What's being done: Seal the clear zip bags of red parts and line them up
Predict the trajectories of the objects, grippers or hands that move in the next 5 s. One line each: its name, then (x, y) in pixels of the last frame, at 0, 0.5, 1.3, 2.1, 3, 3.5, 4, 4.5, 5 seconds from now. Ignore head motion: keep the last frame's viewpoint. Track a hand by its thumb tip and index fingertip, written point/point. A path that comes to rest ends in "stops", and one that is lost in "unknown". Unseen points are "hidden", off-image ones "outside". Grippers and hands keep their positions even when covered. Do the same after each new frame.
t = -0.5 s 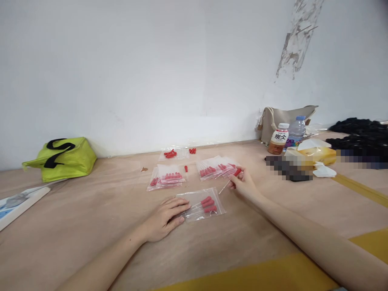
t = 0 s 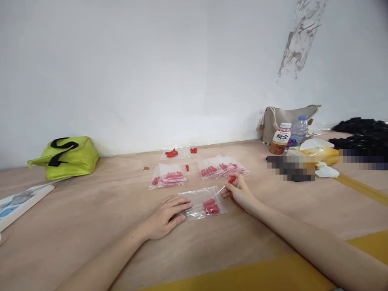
clear zip bag of red droppers: (202, 203) (202, 203) (202, 202) (200, 201) (201, 201) (201, 201) (208, 207) (205, 201) (203, 191)
dropper with red bulb: (226, 185) (214, 192) (199, 197) (199, 197) (199, 197) hidden hidden hidden hidden
dropper with red bulb: (187, 171) (187, 171) (187, 171) hidden (214, 187) hidden hidden hidden hidden
left hand: (184, 217)/(193, 206) (184, 217)/(192, 201) (184, 217)/(193, 205) (184, 217)/(194, 205) (183, 216)/(191, 199) (183, 215)/(191, 199) (183, 209)/(198, 207) (206, 222)/(212, 206) (193, 210)/(200, 204)
right hand: (224, 183)/(230, 176) (218, 193)/(219, 187) (217, 177)/(217, 169) unknown

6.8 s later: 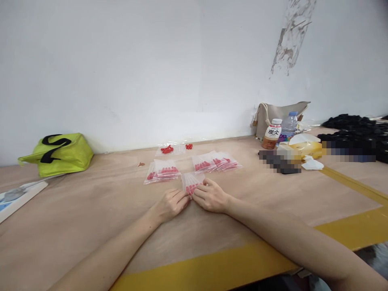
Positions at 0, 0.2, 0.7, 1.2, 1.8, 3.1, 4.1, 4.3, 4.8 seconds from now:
clear zip bag of red droppers: (193, 184) (191, 185) (193, 187) (203, 181) (187, 163) (187, 167) stops
clear zip bag of red droppers: (167, 168) (167, 168) (167, 168) (167, 169) (158, 170) (190, 197) (192, 191) (192, 190) (189, 187)
left hand: (188, 200)/(189, 201) (188, 200)/(188, 201) (186, 202)/(186, 204) (174, 184)/(175, 173) (162, 178)/(166, 172) (187, 209)/(195, 201) (181, 205)/(185, 203) (182, 203)/(184, 203) (194, 204)/(199, 200)
right hand: (196, 195)/(200, 199) (202, 191)/(205, 195) (209, 193)/(208, 192) (216, 179)/(219, 181) (193, 165)/(191, 166) (209, 203)/(205, 203) (211, 197)/(209, 198) (210, 196)/(211, 198) (202, 200)/(201, 201)

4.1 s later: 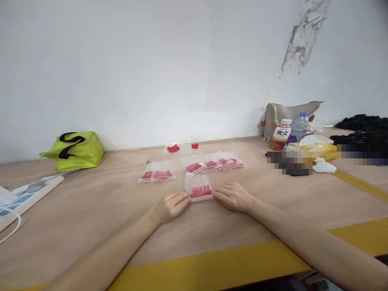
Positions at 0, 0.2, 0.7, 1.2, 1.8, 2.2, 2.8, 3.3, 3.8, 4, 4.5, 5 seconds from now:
clear zip bag of red droppers: (199, 188) (199, 188) (196, 185) (198, 187) (202, 187) (184, 187) (177, 166) stops
clear zip bag of red droppers: (162, 171) (162, 171) (162, 171) (162, 171) (162, 171) (162, 171) (162, 171) (162, 170) (176, 206) (196, 198) (201, 189) (200, 190)
left hand: (187, 202)/(191, 200) (188, 201)/(191, 200) (200, 201)/(205, 198) (194, 199)/(198, 199) (186, 192)/(188, 187) (184, 185)/(182, 180) (174, 166)/(172, 160) (156, 180)/(162, 177) (157, 223)/(169, 218) (185, 212)/(191, 208) (190, 202)/(195, 198) (188, 202)/(187, 203)
right hand: (217, 196)/(215, 197) (216, 195)/(217, 197) (208, 198)/(207, 199) (212, 196)/(210, 198) (220, 195)/(221, 197) (213, 204)/(210, 199) (218, 197)/(217, 199) (219, 196)/(217, 197) (218, 199)/(216, 196) (217, 214)/(211, 194) (217, 195)/(215, 196) (216, 196)/(219, 199)

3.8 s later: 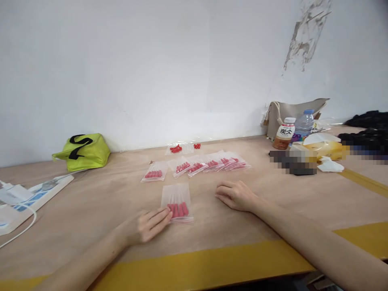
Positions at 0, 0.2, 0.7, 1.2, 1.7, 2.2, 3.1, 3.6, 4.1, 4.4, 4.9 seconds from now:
clear zip bag of red droppers: (177, 204) (195, 197) (202, 188) (200, 189) (200, 185) (201, 185) (199, 186) (198, 188) (189, 197) (167, 163) (170, 168)
left hand: (159, 221)/(171, 216) (186, 211)/(193, 207) (191, 201)/(197, 197) (190, 201)/(189, 202) (208, 198)/(211, 197) (201, 196)/(204, 195) (193, 197)/(199, 196) (189, 199)/(184, 201) (188, 195)/(187, 186) (166, 165)/(164, 159) (158, 169)/(152, 166)
right hand: (220, 198)/(217, 195) (218, 214)/(213, 194) (219, 195)/(217, 196) (218, 195)/(220, 198) (213, 196)/(215, 197) (214, 195)/(213, 196) (213, 197)/(212, 197) (214, 196)/(215, 197) (213, 202)/(209, 201) (215, 197)/(212, 197) (217, 195)/(213, 196)

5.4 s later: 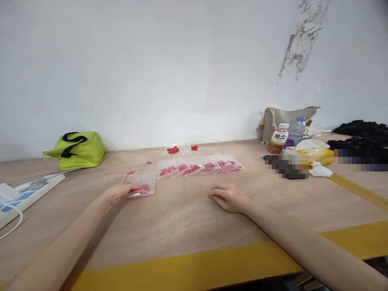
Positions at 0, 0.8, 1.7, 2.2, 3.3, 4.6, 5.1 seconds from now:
clear zip bag of red droppers: (164, 178) (197, 191) (197, 190) (196, 187) (195, 186) (180, 190) (157, 170)
right hand: (214, 196)/(210, 197) (212, 202)/(208, 200) (214, 197)/(211, 198) (209, 193)/(212, 196) (208, 192)/(209, 194) (208, 204)/(208, 198) (211, 193)/(212, 193)

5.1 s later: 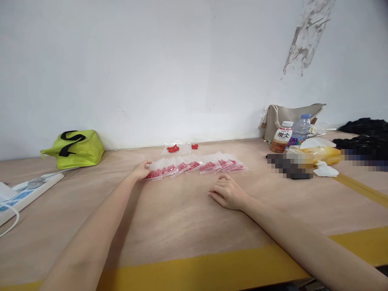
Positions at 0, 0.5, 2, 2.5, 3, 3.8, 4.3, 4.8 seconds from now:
clear zip bag of red droppers: (192, 164) (190, 165) (167, 170) stops
clear zip bag of red droppers: (180, 167) (176, 166) (152, 172) stops
clear zip bag of red droppers: (169, 168) (166, 168) (139, 174) stops
clear zip bag of red droppers: (156, 170) (123, 177) (123, 177) (123, 177) (123, 177) (123, 177) (123, 177) hidden
clear zip bag of red droppers: (208, 164) (207, 164) (195, 169) (193, 171) (191, 170) (195, 171) (192, 178) (154, 169)
left hand: (155, 168)/(153, 164) (198, 169)/(198, 162) (189, 181)/(190, 179) (187, 180)/(185, 184) (185, 180)/(184, 184) (186, 181)/(184, 186) (188, 173)/(191, 172) (153, 168)/(151, 163)
right hand: (211, 193)/(212, 194) (214, 171)/(209, 165) (208, 175)/(209, 177) (204, 180)/(204, 179) (189, 180)/(192, 182) (209, 175)/(212, 179) (204, 186)/(206, 186) (228, 168)/(221, 163)

